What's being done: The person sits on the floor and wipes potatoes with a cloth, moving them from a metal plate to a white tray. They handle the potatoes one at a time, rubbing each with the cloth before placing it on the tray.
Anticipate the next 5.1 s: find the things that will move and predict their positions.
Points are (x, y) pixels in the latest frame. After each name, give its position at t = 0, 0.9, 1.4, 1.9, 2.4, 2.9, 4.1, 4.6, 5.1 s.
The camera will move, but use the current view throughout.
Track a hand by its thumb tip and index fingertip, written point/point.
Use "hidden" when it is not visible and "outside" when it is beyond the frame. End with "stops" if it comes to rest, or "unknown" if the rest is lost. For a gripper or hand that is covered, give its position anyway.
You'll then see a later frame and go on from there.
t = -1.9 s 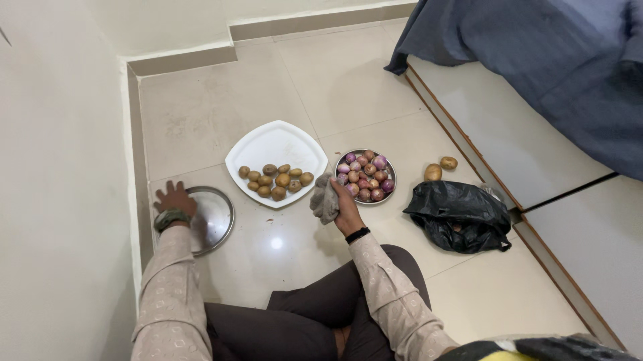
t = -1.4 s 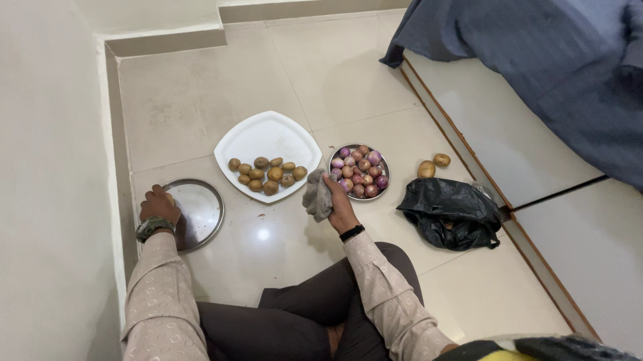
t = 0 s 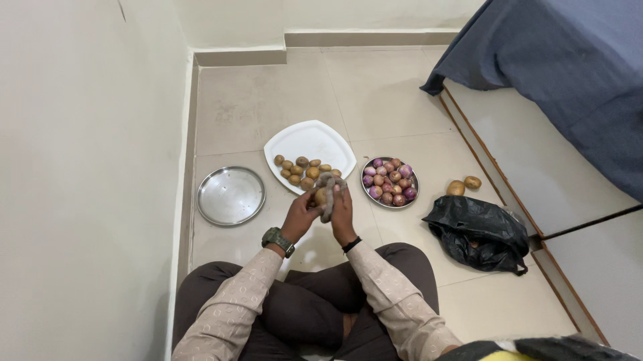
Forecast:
left hand: (324, 208)/(323, 192) (321, 211)/(327, 189) (326, 216)/(322, 192) (324, 209)/(319, 188) (320, 206)/(318, 183) (322, 206)/(317, 186) (318, 192)/(315, 191) (316, 192)/(311, 183) (316, 194)/(314, 189)

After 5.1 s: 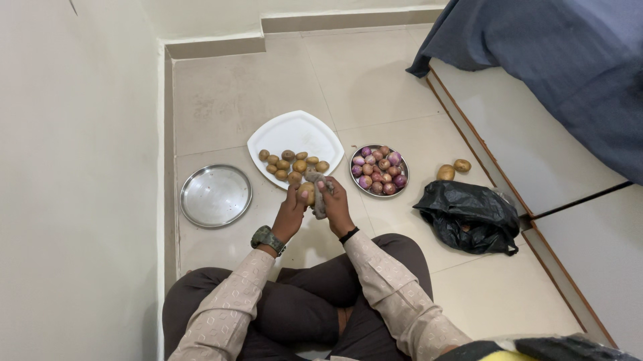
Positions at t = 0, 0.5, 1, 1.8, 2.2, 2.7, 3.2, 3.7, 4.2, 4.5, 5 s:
grey cloth: (318, 195) (305, 195) (304, 193) (314, 199) (302, 184) (305, 189) (304, 194) (307, 197) (316, 210) (314, 221) (316, 181)
brown potato: (306, 193) hidden hidden (298, 195) (291, 188) (290, 190) (289, 192) (289, 194) (282, 191) (297, 200) (299, 158)
left hand: (305, 192)/(302, 186) (297, 186)/(307, 190) (295, 190)/(299, 191) (290, 186)/(299, 187) (293, 186)/(301, 184) (298, 189)/(299, 181) (294, 189)/(294, 178) (276, 183)/(293, 186) (279, 178)/(289, 188) (308, 193)/(299, 212) (239, 173)/(222, 177)
right hand: (319, 182)/(314, 181) (307, 192)/(305, 184) (306, 192)/(306, 185) (322, 185)/(314, 184) (305, 191)/(307, 183) (311, 184)/(310, 180) (307, 188)/(306, 182) (311, 185)/(306, 186) (311, 188)/(310, 200) (299, 215)/(297, 197) (298, 170)/(299, 151)

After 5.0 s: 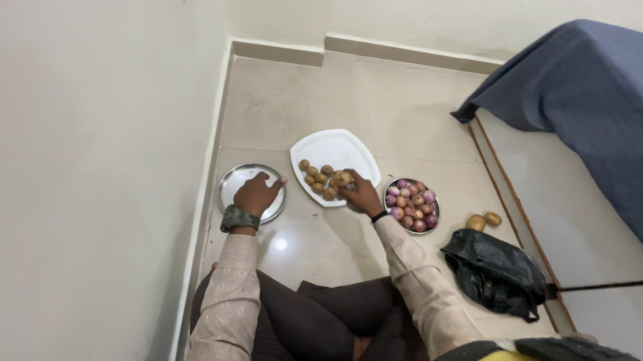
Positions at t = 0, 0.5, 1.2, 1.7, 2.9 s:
grey cloth: (353, 204) (359, 211) (367, 221) (367, 232) (367, 236)
brown potato: (343, 178) (318, 160) (326, 163) stops
round steel plate: (252, 195) (252, 195) (256, 189) (259, 174) (265, 199)
left hand: (287, 180)/(267, 181) (273, 178)/(258, 184) (248, 193)/(239, 200) (240, 173)/(232, 172) (236, 200)/(234, 199)
right hand: (338, 190)/(342, 172) (324, 157)/(317, 155) (365, 209)/(359, 204) (365, 218)/(359, 212) (365, 220)/(359, 214)

